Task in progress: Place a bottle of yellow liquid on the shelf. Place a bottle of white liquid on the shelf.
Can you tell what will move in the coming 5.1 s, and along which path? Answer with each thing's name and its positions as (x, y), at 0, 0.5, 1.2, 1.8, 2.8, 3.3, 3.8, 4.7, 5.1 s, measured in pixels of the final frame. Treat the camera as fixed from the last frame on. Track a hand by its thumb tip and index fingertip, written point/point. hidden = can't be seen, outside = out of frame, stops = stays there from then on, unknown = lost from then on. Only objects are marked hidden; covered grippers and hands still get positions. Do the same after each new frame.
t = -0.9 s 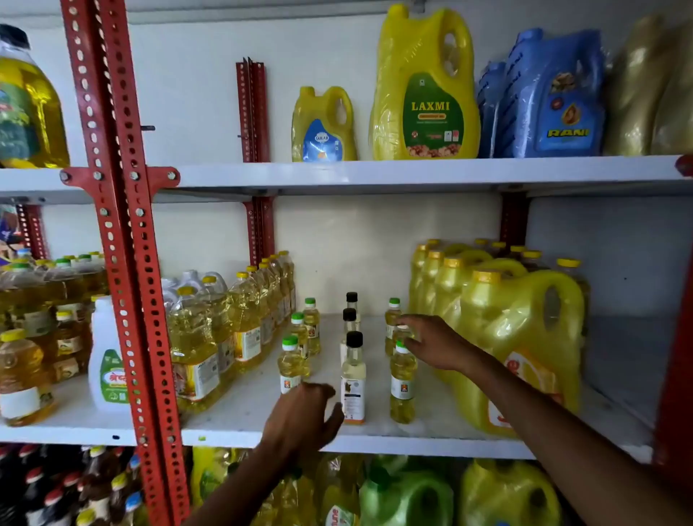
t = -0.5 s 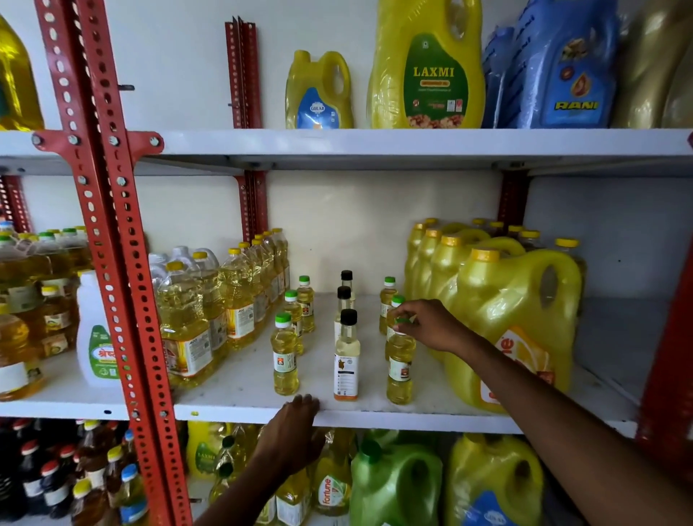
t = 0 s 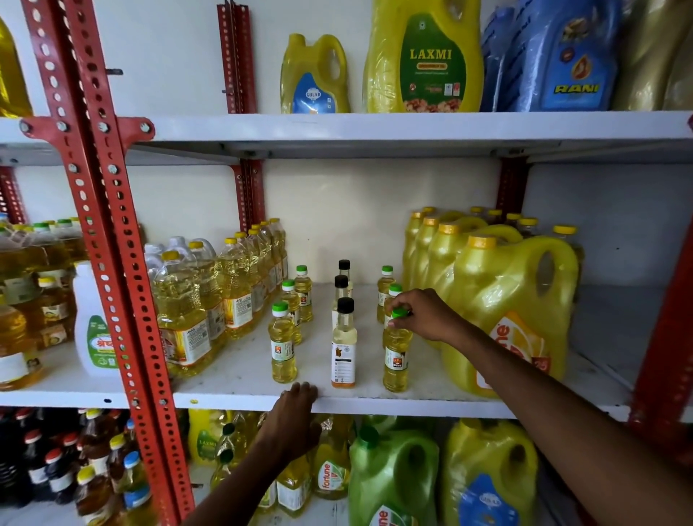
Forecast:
small green-capped yellow oil bottle: (396, 354) (400, 361) (379, 351) stops
black-capped bottle of whitish liquid: (343, 348) (343, 348) (343, 350) (336, 350) (337, 355) (337, 356) stops
left hand: (321, 423)/(317, 385) (318, 422)/(317, 384) (313, 431)/(307, 379) (317, 433)/(307, 379) (315, 435)/(306, 379) (314, 436)/(306, 380) (309, 432)/(303, 381) (244, 425)/(241, 377) (242, 430)/(240, 376)
right hand: (390, 327)/(390, 312) (393, 331)/(392, 317) (350, 315)/(335, 296) (324, 318)/(331, 300) (324, 319)/(333, 312) (324, 321)/(333, 312) (324, 323)/(336, 307) (264, 318)/(271, 307) (260, 323)/(267, 308)

